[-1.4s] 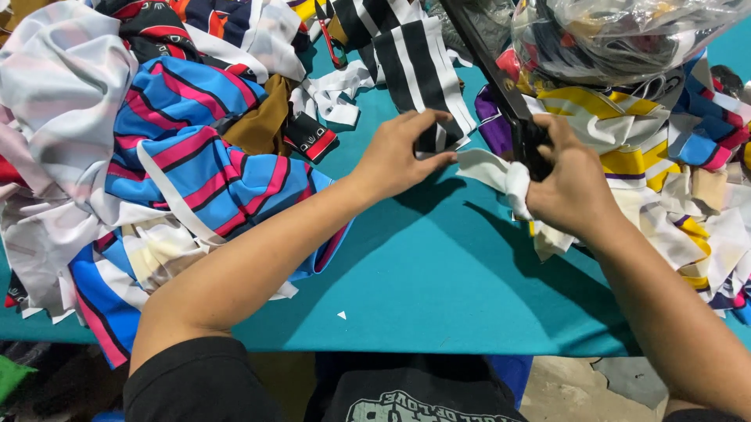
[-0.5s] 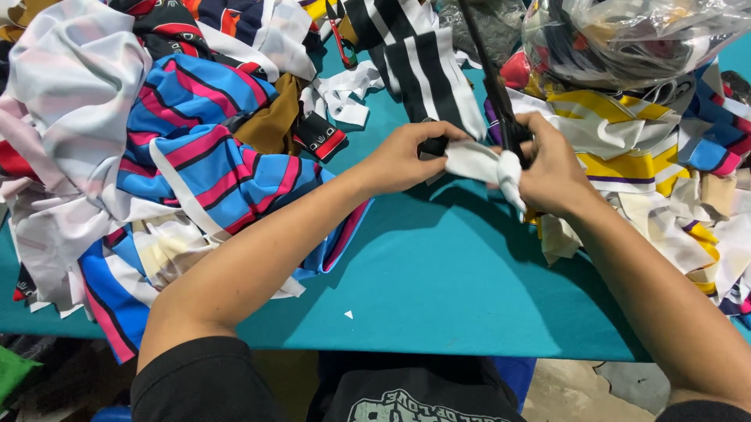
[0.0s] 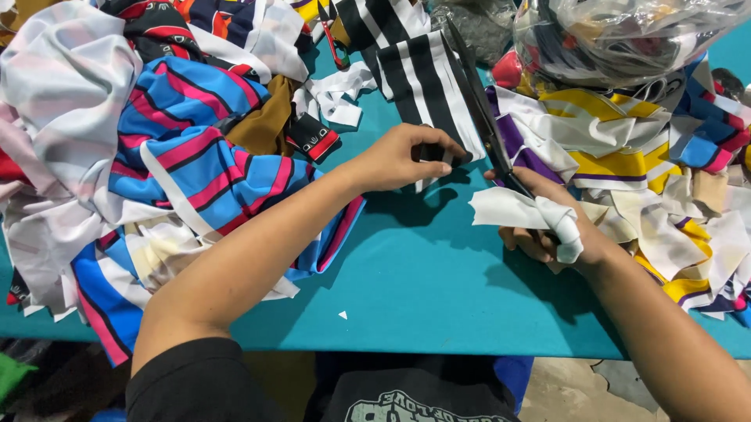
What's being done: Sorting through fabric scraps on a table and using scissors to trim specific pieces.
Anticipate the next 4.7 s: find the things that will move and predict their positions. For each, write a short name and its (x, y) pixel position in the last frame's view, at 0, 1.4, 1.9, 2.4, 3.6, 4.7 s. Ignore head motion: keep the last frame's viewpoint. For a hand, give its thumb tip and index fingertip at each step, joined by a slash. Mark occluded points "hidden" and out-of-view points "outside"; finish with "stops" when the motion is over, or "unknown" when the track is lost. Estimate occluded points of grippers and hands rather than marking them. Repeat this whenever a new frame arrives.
large black scissors with cloth-wrapped handle: (494, 150) (494, 165) (477, 176) stops
black and white striped fabric strip: (425, 82) (405, 54) (394, 32) (406, 39) (418, 49) (420, 50)
left hand: (451, 166)/(464, 149) (424, 90)/(438, 72) (410, 62)/(404, 23) (428, 88)/(426, 34) (451, 106)/(447, 39) (454, 107)/(453, 40)
right hand: (530, 212)/(480, 216) (519, 175)/(477, 183) (506, 190)/(471, 202) (494, 196)/(463, 210) (485, 246)/(463, 211) (483, 239)/(466, 214)

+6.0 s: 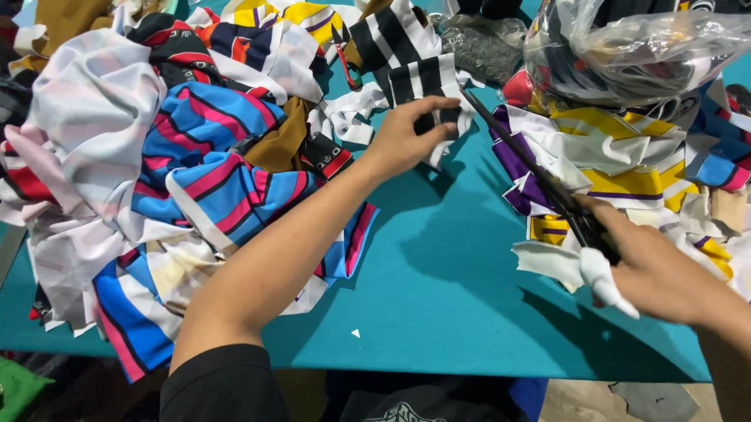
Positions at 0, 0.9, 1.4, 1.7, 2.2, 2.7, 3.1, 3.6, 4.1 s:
large black scissors with cloth-wrapped handle: (556, 193) (539, 112) (511, 147) (564, 184) (545, 117) (507, 129) (524, 125) (522, 130) (531, 135)
black and white striped fabric strip: (418, 80) (427, 123) (429, 123) (427, 118) (429, 121) (437, 134) (439, 136) (437, 125) (439, 132)
left hand: (454, 126)/(460, 102) (464, 212)/(476, 202) (466, 217)/(475, 208) (466, 217)/(474, 208) (465, 218)/(477, 207) (477, 219)/(478, 183) (488, 254)/(497, 240) (482, 182)/(446, 207) (528, 246)/(513, 231)
right hand: (565, 270)/(577, 201) (505, 172)/(549, 113) (530, 223)/(534, 135) (546, 268)/(583, 191) (517, 190)/(553, 132) (497, 210)/(506, 140) (527, 197)/(542, 129) (523, 200)/(542, 141) (538, 211)/(527, 144)

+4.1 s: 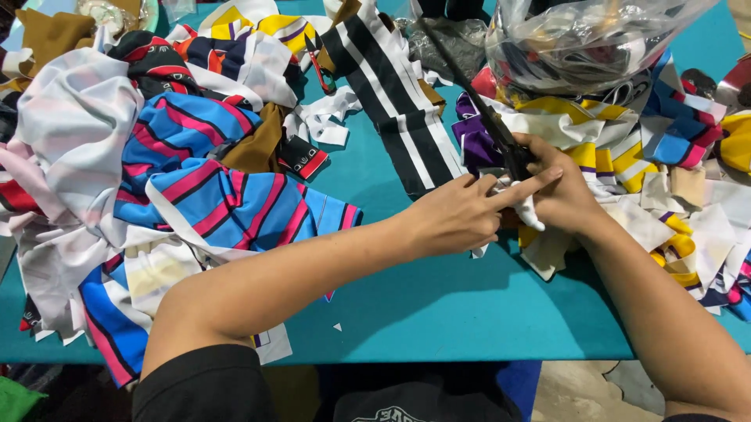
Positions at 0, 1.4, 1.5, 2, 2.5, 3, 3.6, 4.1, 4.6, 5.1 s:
large black scissors with cloth-wrapped handle: (495, 127) (498, 132) (496, 129) (498, 134) (507, 131) (504, 129) (504, 128) (505, 125) (510, 119) (519, 121)
black and white striped fabric strip: (411, 129) (407, 127) (406, 124) (415, 138) (420, 135) (416, 126) (410, 127) (411, 114) stops
left hand: (499, 231)/(483, 218) (510, 257)/(506, 219) (507, 259)/(494, 226) (379, 39)/(378, 44) (388, 101)/(374, 75) (371, 36)/(372, 31) (374, 55)/(383, 44) (442, 162)/(404, 178) (479, 212)/(483, 176) (469, 223)/(462, 225)
right hand: (508, 199)/(493, 135) (510, 211)/(513, 144) (499, 213)/(511, 142) (501, 200)/(507, 146) (501, 194)/(513, 136) (502, 196)/(511, 140) (499, 198)/(512, 140) (509, 198)/(511, 138) (498, 195)/(508, 142) (512, 186)/(531, 117)

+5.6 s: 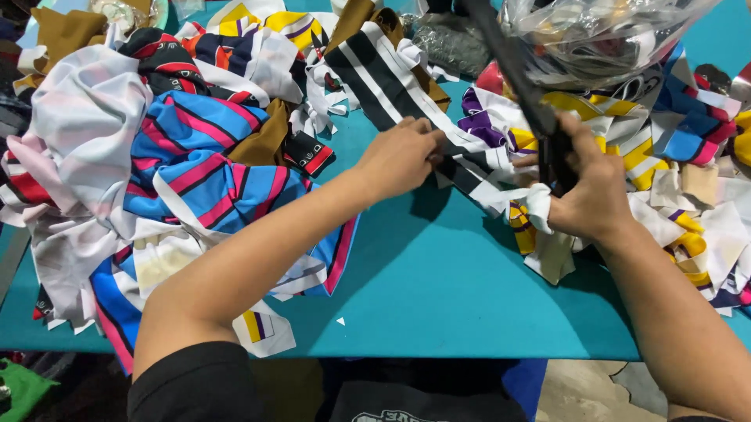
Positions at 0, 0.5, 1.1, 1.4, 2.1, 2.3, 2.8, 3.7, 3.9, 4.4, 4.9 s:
large black scissors with cloth-wrapped handle: (536, 115) (530, 109) (502, 124) (493, 127) (466, 137) (482, 122) (477, 124) (479, 153) (480, 147) (470, 161) (467, 166)
black and white striped fabric strip: (413, 117) (416, 122) (414, 108) (405, 104) (398, 99) (402, 97) (403, 100) (391, 69) (391, 63) (393, 66) (413, 66)
left hand: (429, 160)/(436, 148) (404, 121)/(397, 127) (413, 114)/(384, 63) (417, 137)/(382, 141) (434, 139)/(446, 132) (443, 160)/(458, 128) (442, 165)/(452, 121) (402, 53)/(404, 21) (392, 60)/(392, 18) (411, 79)/(411, 36) (432, 107)/(432, 34)
right hand: (525, 190)/(544, 114) (512, 179)/(542, 108) (490, 190)/(517, 121) (485, 193)/(510, 121) (461, 202)/(478, 128) (461, 186)/(492, 111) (465, 185)/(491, 116) (526, 210)/(491, 169) (530, 207)/(494, 162) (497, 204)/(462, 183) (496, 226)/(459, 192)

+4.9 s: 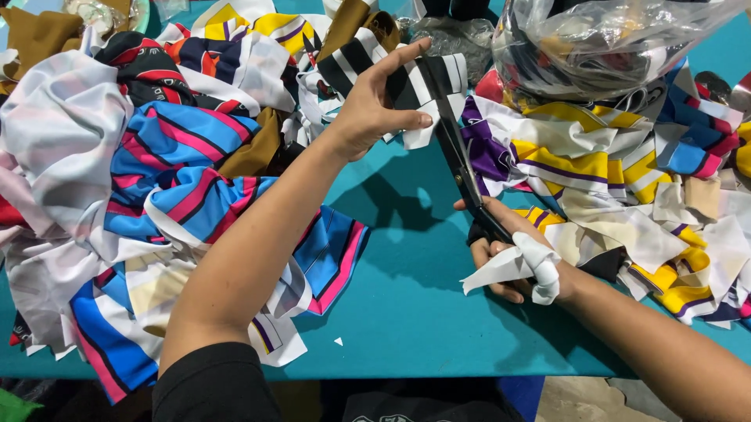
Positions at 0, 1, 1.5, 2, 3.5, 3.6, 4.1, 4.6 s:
left hand: (428, 121)/(428, 44) (431, 102)/(425, 31) (434, 114)/(432, 49) (442, 120)/(426, 38) (445, 125)/(433, 40) (444, 125)/(429, 35) (425, 89)/(429, 41) (442, 120)/(433, 36)
right hand: (496, 248)/(456, 208) (467, 254)/(453, 213) (473, 253)/(454, 210) (469, 251)/(455, 214) (468, 252)/(454, 217) (468, 252)/(454, 217) (467, 253)/(455, 216) (477, 255)/(457, 209)

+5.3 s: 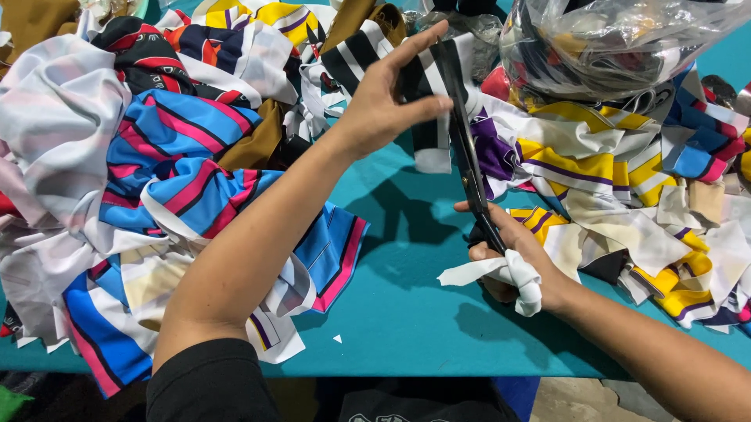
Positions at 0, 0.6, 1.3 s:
left hand: (447, 105)/(443, 29) (446, 117)/(444, 29) (442, 91)/(442, 25)
right hand: (472, 253)/(455, 208) (481, 224)/(456, 212) (467, 249)/(458, 217)

